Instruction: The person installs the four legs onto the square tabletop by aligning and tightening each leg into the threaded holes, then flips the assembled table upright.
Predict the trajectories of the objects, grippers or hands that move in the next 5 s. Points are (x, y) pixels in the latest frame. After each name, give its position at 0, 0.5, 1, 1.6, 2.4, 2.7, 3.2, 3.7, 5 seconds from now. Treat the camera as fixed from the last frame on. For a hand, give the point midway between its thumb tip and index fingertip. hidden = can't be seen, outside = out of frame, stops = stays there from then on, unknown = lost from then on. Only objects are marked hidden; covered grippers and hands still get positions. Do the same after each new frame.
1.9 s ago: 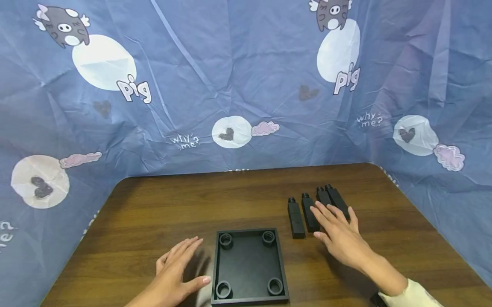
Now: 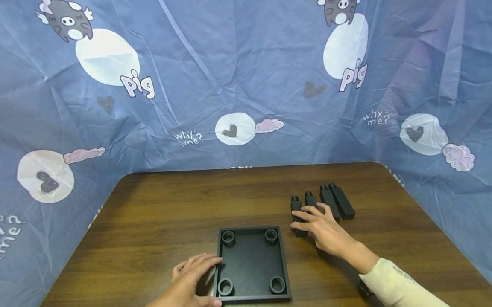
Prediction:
black square table leg: (298, 217) (296, 214) (295, 214) (297, 214) (301, 202) (301, 199) (294, 197) (284, 198) (243, 211)
right hand: (296, 224) (297, 227) (298, 222) (295, 223) (300, 193) (301, 188) (295, 185) (285, 186) (243, 198)

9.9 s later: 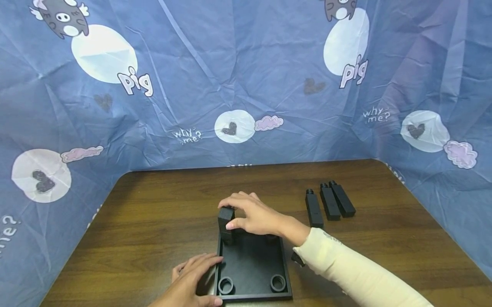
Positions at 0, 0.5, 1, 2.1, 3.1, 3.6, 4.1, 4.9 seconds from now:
right hand: (221, 215) (220, 214) (221, 215) (219, 214) (231, 207) (269, 201) (301, 209) (311, 219)

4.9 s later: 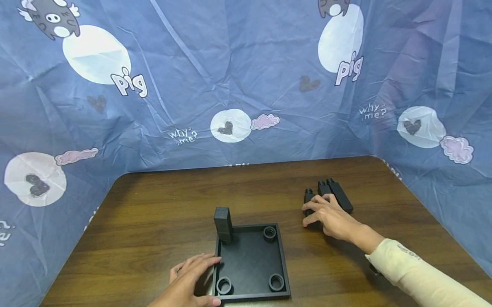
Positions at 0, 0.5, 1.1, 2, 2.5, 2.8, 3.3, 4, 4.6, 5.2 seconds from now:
black square table leg: (310, 206) (303, 211) (297, 200) (272, 218) (270, 220) stops
right hand: (308, 217) (300, 206) (291, 192) (270, 202) (266, 206) stops

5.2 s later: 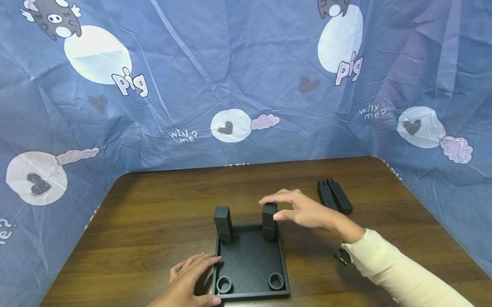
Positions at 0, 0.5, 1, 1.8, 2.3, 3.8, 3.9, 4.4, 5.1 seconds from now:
right hand: (263, 207) (263, 206) (266, 210) (265, 210) (265, 208) (324, 213) (324, 213) (325, 213) (326, 210)

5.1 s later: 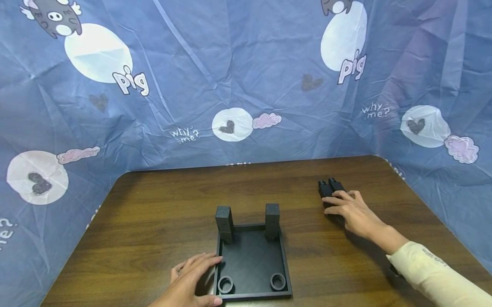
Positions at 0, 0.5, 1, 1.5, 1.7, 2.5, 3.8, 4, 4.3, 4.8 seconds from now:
black square table leg: (328, 198) (329, 198) (319, 204) (315, 201) (313, 205) (289, 245) (281, 265) (282, 265) (283, 268) (279, 272)
right hand: (328, 210) (326, 210) (312, 202) (313, 189) (312, 191) (287, 226) (276, 245) (275, 248) (275, 258) (270, 259)

